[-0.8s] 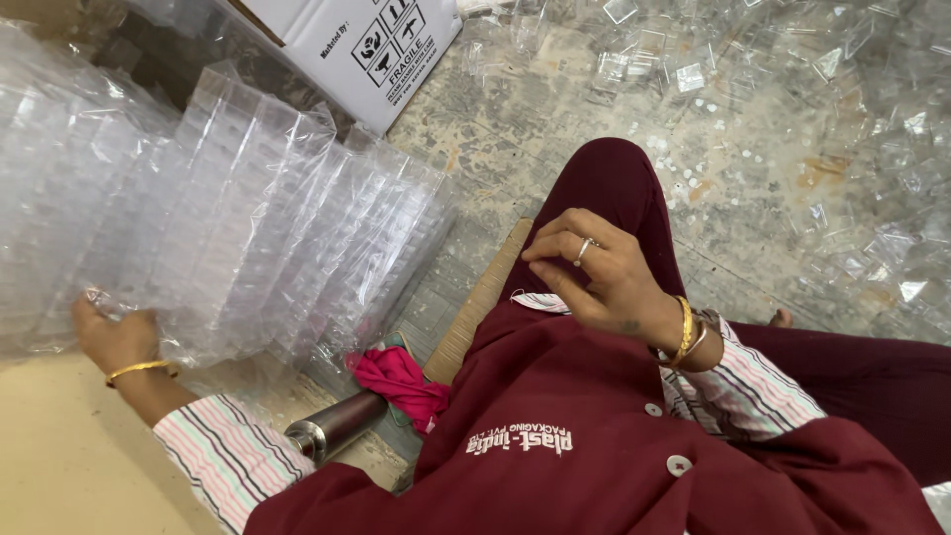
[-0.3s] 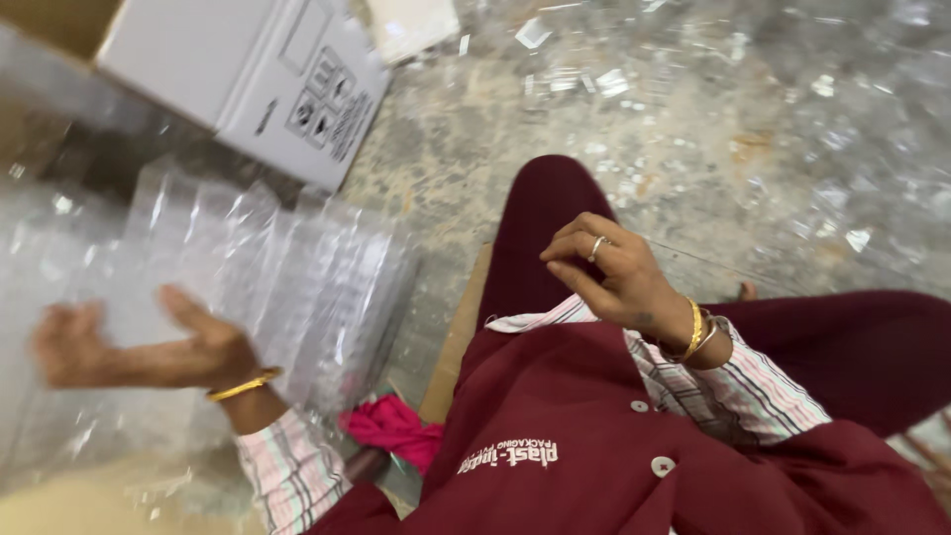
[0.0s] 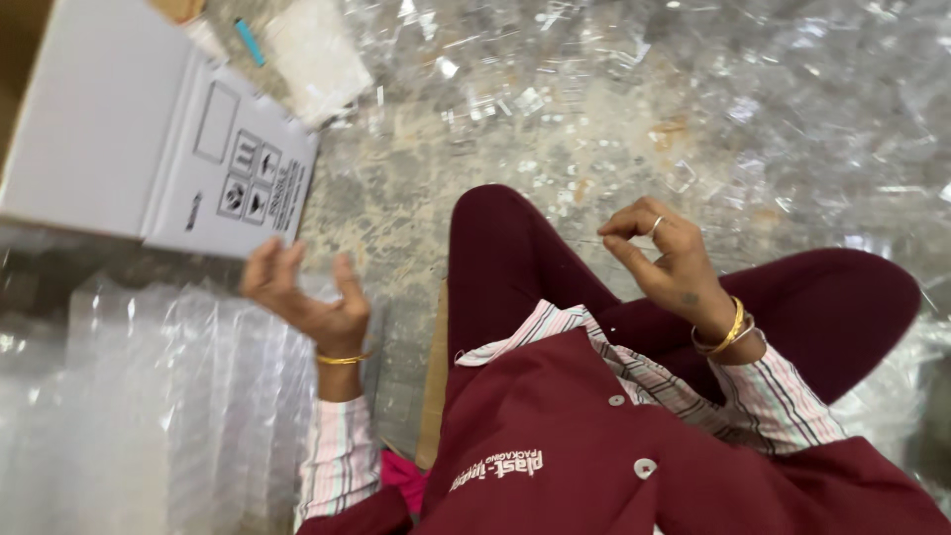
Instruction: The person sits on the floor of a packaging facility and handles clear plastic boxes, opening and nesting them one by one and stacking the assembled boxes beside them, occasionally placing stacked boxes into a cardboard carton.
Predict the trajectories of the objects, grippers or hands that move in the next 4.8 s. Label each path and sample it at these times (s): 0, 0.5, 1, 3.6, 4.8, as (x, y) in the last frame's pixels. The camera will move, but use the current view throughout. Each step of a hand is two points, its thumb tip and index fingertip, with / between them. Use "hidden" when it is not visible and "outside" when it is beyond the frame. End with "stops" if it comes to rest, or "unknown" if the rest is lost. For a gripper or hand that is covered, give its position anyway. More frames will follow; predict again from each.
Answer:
left hand: (337, 254)/(300, 247) (636, 238)/(662, 212) (719, 249)/(771, 256) unknown
right hand: (610, 241)/(607, 232) (921, 308)/(923, 305) (789, 361)/(828, 339) outside (699, 206)/(740, 162)

